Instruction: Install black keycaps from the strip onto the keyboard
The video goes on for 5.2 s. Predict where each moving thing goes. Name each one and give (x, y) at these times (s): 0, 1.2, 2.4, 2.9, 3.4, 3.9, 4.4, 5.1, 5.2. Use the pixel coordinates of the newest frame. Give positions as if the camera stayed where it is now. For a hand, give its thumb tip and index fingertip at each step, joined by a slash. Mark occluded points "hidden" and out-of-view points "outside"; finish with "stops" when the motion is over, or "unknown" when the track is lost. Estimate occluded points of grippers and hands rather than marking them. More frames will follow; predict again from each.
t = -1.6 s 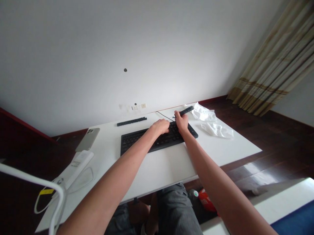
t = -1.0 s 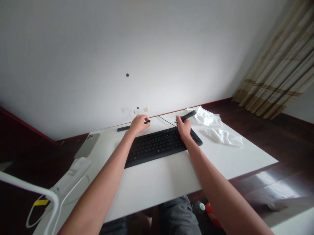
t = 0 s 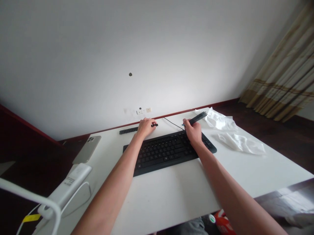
black keycap puller with brush: (196, 119) (190, 119) (181, 119) (180, 119) stops
left hand: (155, 126)/(157, 125) (173, 143)/(169, 134) (172, 143)/(172, 136) (173, 144)/(172, 135) (173, 144)/(172, 136) (174, 144)/(171, 136) stops
right hand: (185, 120)/(186, 128) (179, 121)/(181, 130) (171, 122)/(173, 129) stops

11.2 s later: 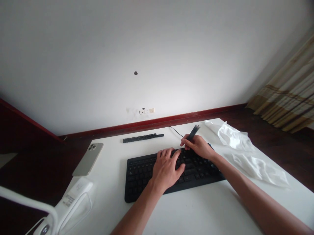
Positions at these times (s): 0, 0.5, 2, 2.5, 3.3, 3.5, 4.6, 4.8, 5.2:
black keycap puller with brush: (192, 134) (190, 136) (190, 137) (189, 137) (191, 136) (191, 137) (195, 139) (193, 141) (193, 144)
left hand: (183, 163)/(182, 151) (183, 163)/(184, 152) (180, 153)/(182, 152) stops
right hand: (182, 139)/(182, 145) (182, 142)/(183, 147) (181, 141)/(183, 147) (181, 142)/(183, 147) (182, 141)/(184, 148) (182, 141)/(184, 147) (184, 148)/(184, 149) (183, 148)/(184, 150) (182, 148)/(185, 152)

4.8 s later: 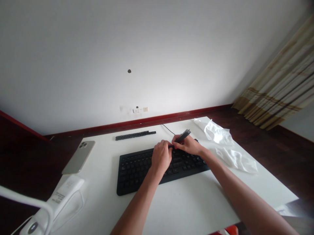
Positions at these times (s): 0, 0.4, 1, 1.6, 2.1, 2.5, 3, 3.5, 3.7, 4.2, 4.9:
black keycap puller with brush: (182, 137) (181, 140) (182, 133) (181, 135) (179, 135) (172, 131) (174, 146) (174, 134) (175, 140) (191, 143) (161, 135)
left hand: (170, 149)/(171, 146) (170, 148)/(171, 147) (170, 148)/(172, 146) (170, 148)/(173, 147) (171, 149)/(172, 147) (171, 149)/(171, 147) (170, 149)/(170, 147) (170, 149)/(171, 146) (170, 148)/(170, 147) (170, 147)/(170, 146) (154, 136)/(155, 138)
right hand: (173, 144)/(174, 146) (172, 144)/(174, 148) (174, 141)/(174, 143) (173, 142)/(174, 146) (173, 142)/(174, 145) (170, 141)/(172, 144) (170, 149)/(169, 149) (169, 142)/(171, 146) (169, 146)/(170, 148) (183, 144)/(179, 145) (156, 138)/(156, 136)

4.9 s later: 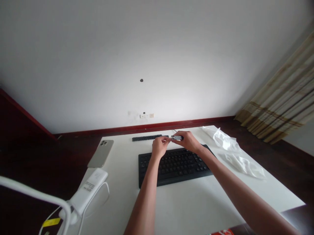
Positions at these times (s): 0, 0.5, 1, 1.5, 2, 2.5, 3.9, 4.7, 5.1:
black keycap puller with brush: (178, 138) (167, 126) (167, 128) (166, 128) (164, 129) (167, 125) (200, 137) stops
black keycap: (173, 140) (166, 130) (165, 133) (164, 133) (163, 134) (164, 135) hidden hidden hidden
left hand: (171, 139)/(171, 141) (158, 138)/(158, 136) (164, 144)/(165, 145) (165, 145)/(166, 144) (165, 144)/(165, 144) (165, 145)/(165, 145) (193, 157)/(189, 150) (189, 155)/(188, 150) (188, 154)/(188, 150)
right hand: (173, 140)/(173, 138) (167, 132)/(166, 131) (167, 134)/(166, 132) (165, 132)/(165, 132) (163, 134)/(165, 135) (164, 128)/(167, 130) (193, 144)/(191, 143) stops

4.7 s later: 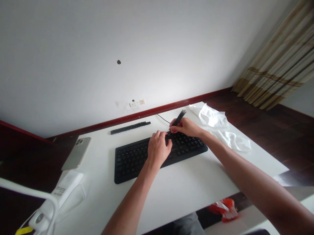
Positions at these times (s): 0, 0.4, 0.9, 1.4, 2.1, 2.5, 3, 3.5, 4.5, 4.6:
black keycap puller with brush: (179, 119) (179, 120) (175, 122) (172, 123) (180, 114) (167, 124) (114, 134) (101, 135) stops
black keycap: hidden hidden hidden hidden hidden hidden (169, 134) (164, 125) (140, 123) (140, 123)
left hand: (169, 140)/(168, 135) (168, 139)/(169, 135) (169, 141)/(170, 136) (170, 144)/(170, 136) (169, 141)/(170, 132) (169, 136)/(165, 120) (116, 140)/(117, 137) (105, 138)/(108, 140) stops
right hand: (171, 129)/(171, 128) (171, 130)/(171, 129) (170, 131)/(169, 131) (169, 132)/(168, 133) (173, 124)/(173, 124) (162, 130)/(162, 129) (169, 137)/(169, 134) (164, 126)/(163, 125) (143, 117)/(140, 118) (142, 119)/(139, 119)

